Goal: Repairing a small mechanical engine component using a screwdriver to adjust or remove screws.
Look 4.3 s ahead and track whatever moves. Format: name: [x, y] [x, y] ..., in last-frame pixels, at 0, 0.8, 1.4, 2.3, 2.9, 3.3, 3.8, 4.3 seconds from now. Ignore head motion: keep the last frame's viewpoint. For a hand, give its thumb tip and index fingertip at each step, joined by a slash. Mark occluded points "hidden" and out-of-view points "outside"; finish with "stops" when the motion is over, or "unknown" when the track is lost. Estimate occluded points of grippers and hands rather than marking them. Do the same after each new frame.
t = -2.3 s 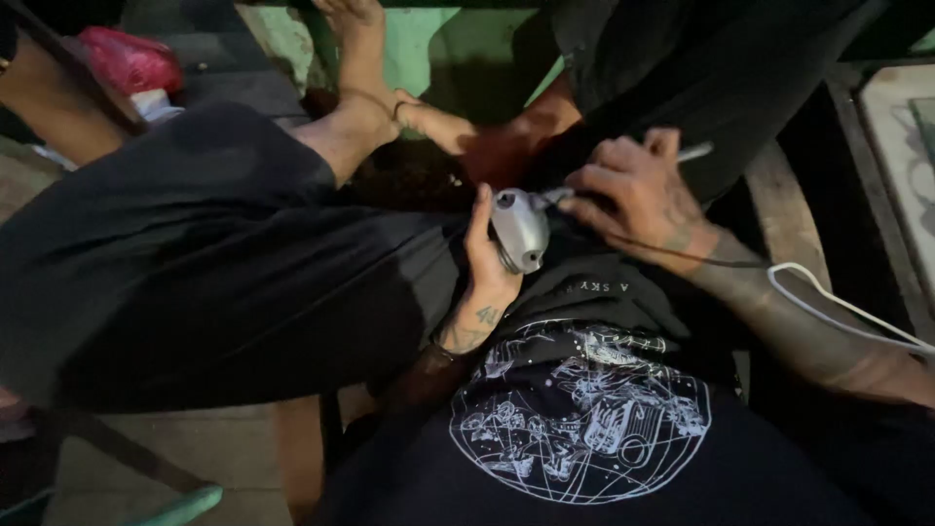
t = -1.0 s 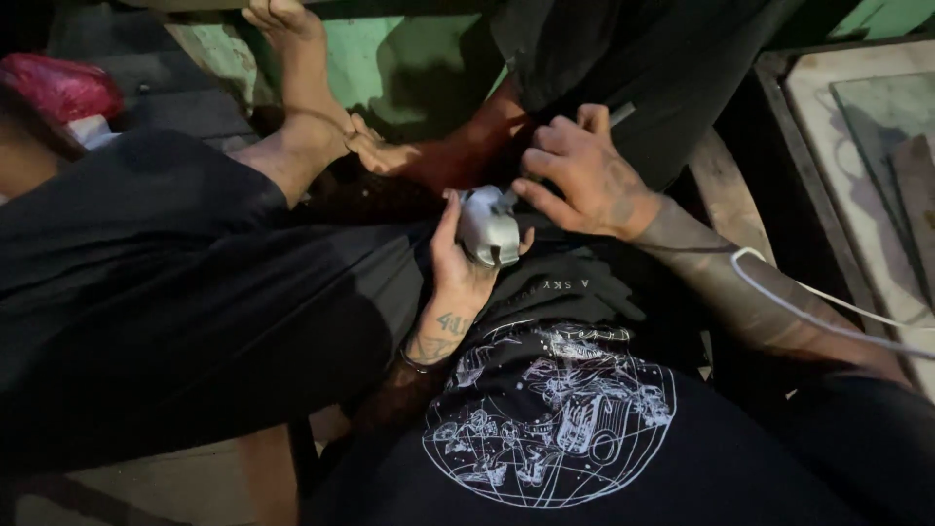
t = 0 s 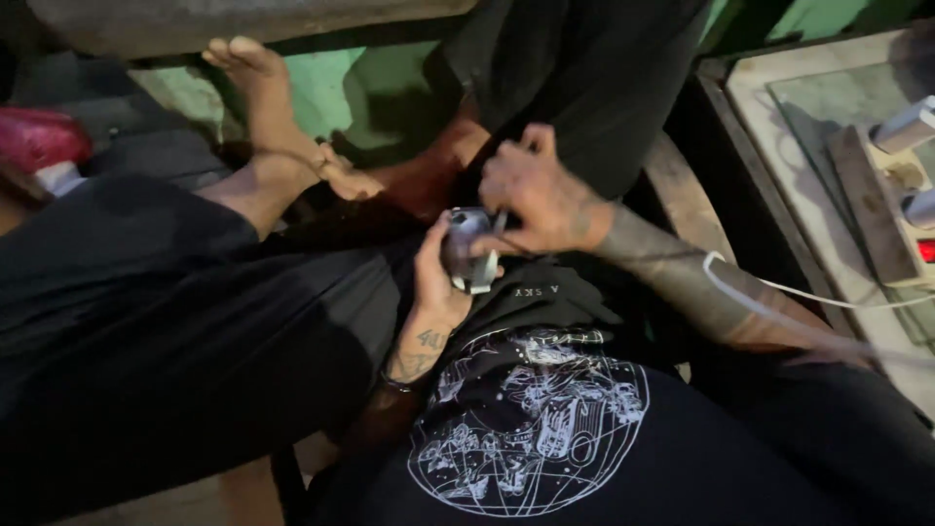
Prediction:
long flat gray metal file: [505, 207] [531, 168] [523, 218] [533, 175] [511, 230] [513, 215] [536, 159] [519, 209]
left hand: [439, 216]/[472, 227] [450, 209]/[473, 220] [448, 202]/[472, 217] [455, 207]/[471, 211] [457, 209]/[472, 217] [452, 209]/[465, 215] [438, 209]/[470, 200] [449, 210]/[470, 211]
right hand: [468, 253]/[499, 209] [477, 218]/[520, 182] [472, 259]/[512, 230] [485, 193]/[526, 186] [462, 258]/[503, 246] [465, 240]/[505, 229] [489, 171]/[536, 176] [466, 223]/[512, 224]

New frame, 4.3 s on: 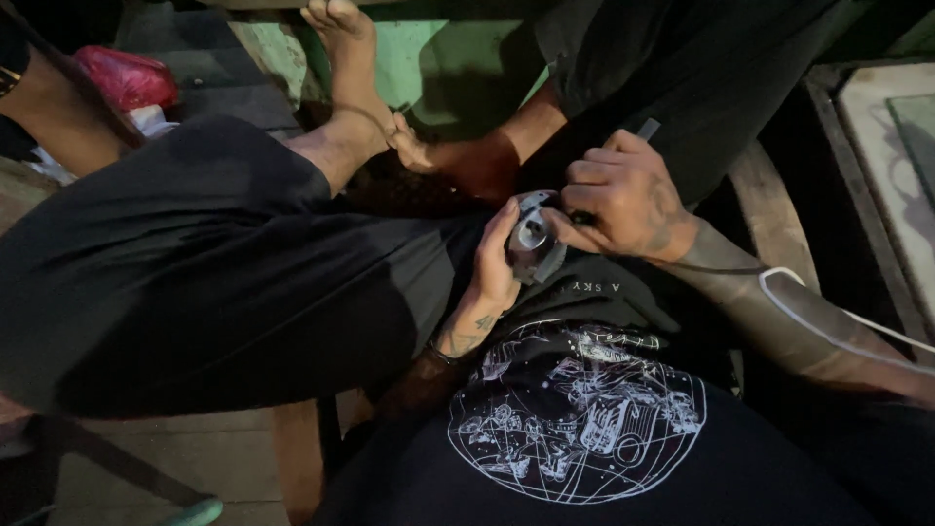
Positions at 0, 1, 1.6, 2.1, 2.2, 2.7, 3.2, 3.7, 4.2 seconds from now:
rounded silver metal engine component: [535, 238] [547, 251] [534, 251] [548, 254] [545, 250] [553, 255] stops
long flat gray metal file: [595, 202] [594, 172] [611, 165] [608, 172] [637, 143] [607, 194] [626, 166] [613, 205] [635, 160]
left hand: [519, 195]/[538, 199] [524, 216]/[555, 209] [505, 221]/[541, 202] [521, 236]/[546, 227] [510, 224]/[539, 211] [508, 228]/[553, 218] [508, 235]/[556, 229] [517, 224]/[557, 234] [520, 224]/[560, 227]
right hand: [538, 210]/[583, 217] [545, 193]/[590, 198] [557, 172]/[595, 178] [563, 171]/[594, 178] [582, 141]/[615, 155] [560, 199]/[590, 206] [581, 162]/[617, 177] [559, 212]/[594, 218] [583, 166]/[622, 178]

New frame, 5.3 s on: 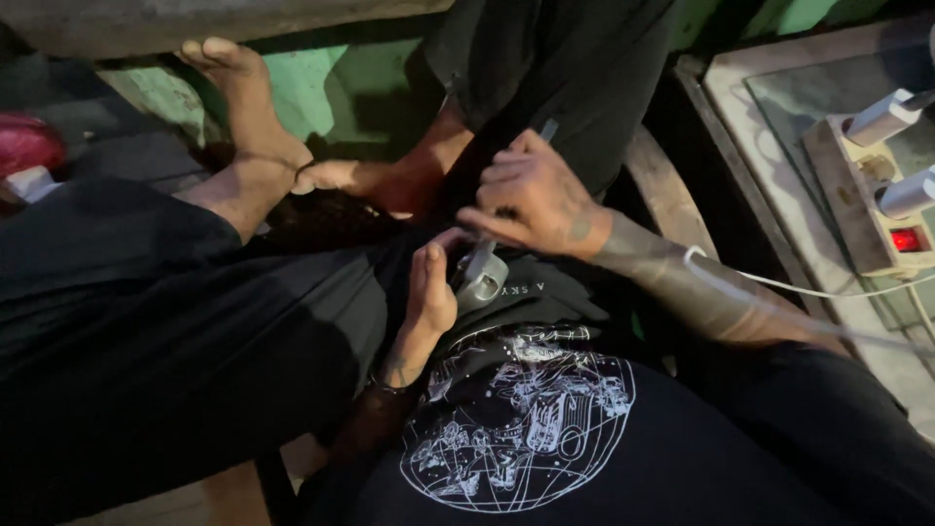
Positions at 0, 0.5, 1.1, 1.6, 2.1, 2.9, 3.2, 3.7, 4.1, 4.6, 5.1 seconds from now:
long flat gray metal file: [513, 200] [521, 176] [525, 170] [510, 188] [515, 189] [520, 171] [527, 169] [500, 200] [486, 216] [514, 168] [481, 221]
left hand: [430, 244]/[475, 238] [426, 244]/[475, 238] [426, 243]/[476, 238] [419, 244]/[478, 245] [431, 242]/[472, 227] [422, 246]/[461, 228] [436, 246]/[468, 232] [420, 242]/[462, 251] [439, 246]/[463, 240] [424, 239]/[477, 233] [414, 239]/[472, 262]
right hand: [455, 223]/[499, 220] [468, 191]/[511, 196] [475, 173]/[516, 185] [459, 199]/[507, 208] [466, 211]/[508, 214] [472, 189]/[512, 190] [478, 175]/[519, 187] [440, 232]/[485, 233] [442, 245]/[477, 242] [471, 176]/[513, 185] [432, 249]/[470, 247]

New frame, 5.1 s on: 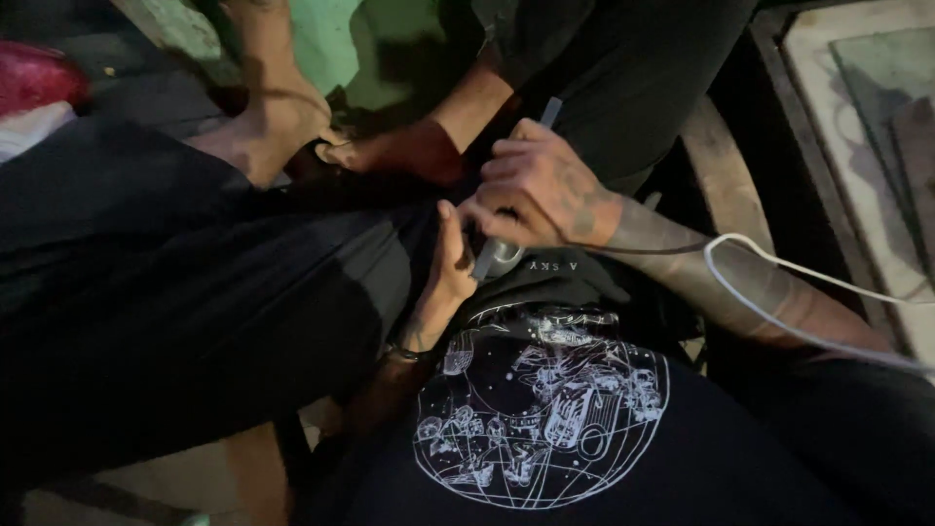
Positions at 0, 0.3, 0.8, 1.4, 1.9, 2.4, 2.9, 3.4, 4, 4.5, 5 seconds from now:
rounded silver metal engine component: [498, 251] [492, 246] [501, 244] [500, 232] [485, 231] [465, 216] [475, 224] [480, 221] [498, 222] [487, 232] [487, 237]
long flat gray metal file: [517, 190] [522, 166] [537, 154] [566, 123] [555, 164] [518, 183] [557, 130] [511, 201] [526, 174] [529, 154] [515, 191]
left hand: [438, 203]/[498, 232] [437, 200]/[489, 179] [449, 197]/[491, 180] [446, 196]/[485, 184] [423, 186]/[482, 183] [423, 181]/[458, 182] [417, 174]/[454, 175] [440, 183]/[477, 181] [466, 189]/[476, 170] [452, 187]/[475, 181] [441, 202]/[458, 190]
right hand: [461, 218]/[501, 218] [466, 180]/[503, 199] [486, 154]/[527, 171] [503, 122]/[550, 147] [508, 145]/[550, 172] [467, 200]/[497, 194] [507, 135]/[541, 143] [460, 217]/[473, 214] [484, 191]/[515, 202] [483, 194]/[521, 184] [464, 222]/[502, 215]

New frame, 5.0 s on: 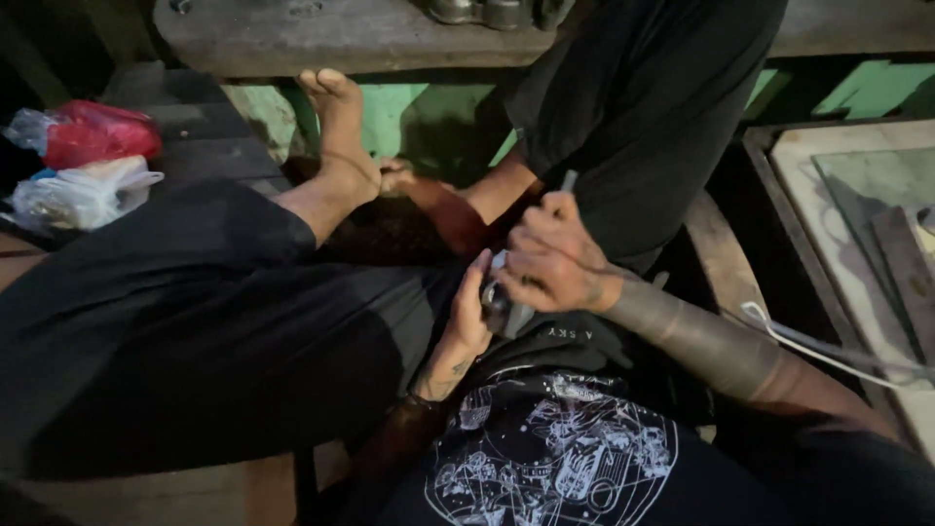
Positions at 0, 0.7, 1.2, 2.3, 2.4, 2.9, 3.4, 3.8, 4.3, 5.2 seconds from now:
long flat gray metal file: [538, 254] [526, 237] [545, 225] [565, 225] [541, 248] [553, 232] [548, 239] [571, 210] [549, 242] [552, 228]
left hand: [467, 263]/[483, 254] [478, 256]/[500, 263] [480, 250]/[512, 253] [466, 260]/[521, 265] [465, 262]/[523, 280] [465, 264]/[514, 278] [487, 252]/[524, 265] [469, 258]/[503, 275] [455, 272]/[505, 274] [451, 264]/[510, 266]
right hand: [493, 276]/[525, 274] [495, 266]/[524, 265] [499, 246]/[535, 260] [514, 223]/[550, 236] [498, 258]/[532, 270] [505, 237]/[536, 245] [507, 252]/[539, 263] [525, 206]/[557, 221] [493, 250]/[525, 259] [509, 225]/[538, 238]

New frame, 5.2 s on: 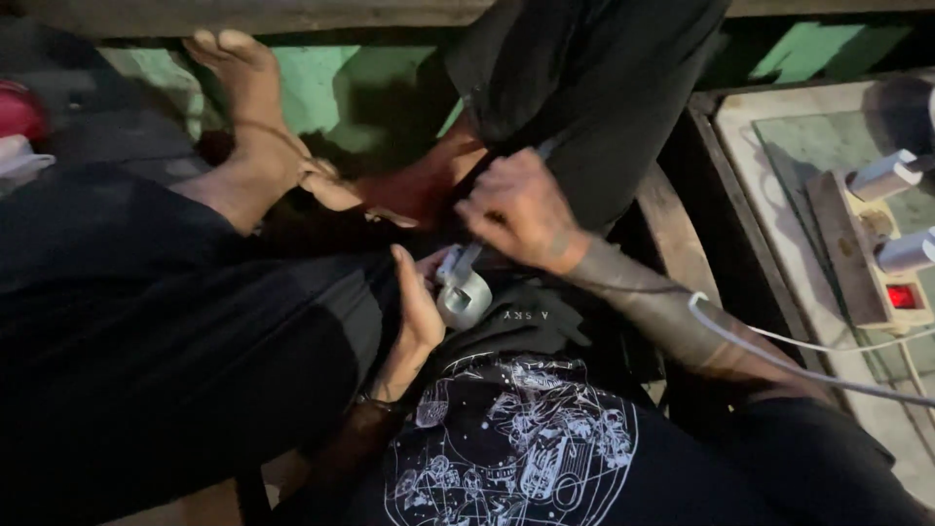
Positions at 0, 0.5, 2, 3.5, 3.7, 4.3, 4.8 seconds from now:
rounded silver metal engine component: [462, 291] [460, 294] [443, 285] [484, 276] [473, 275] [463, 278] [459, 277]
long flat gray metal file: [503, 210] [486, 233] [505, 210] [519, 219] [530, 198] [537, 174] [504, 252]
left hand: [398, 250]/[462, 247] [396, 247]/[464, 244] [382, 237]/[443, 248] [447, 230]/[474, 245] [441, 225]/[472, 246] [438, 244]/[472, 236] [444, 233]/[464, 244]
right hand: [455, 209]/[488, 221] [438, 248]/[475, 255] [453, 221]/[487, 225] [465, 247]/[503, 239] [463, 237]/[505, 226] [486, 174]/[523, 189] [445, 280]/[487, 272]

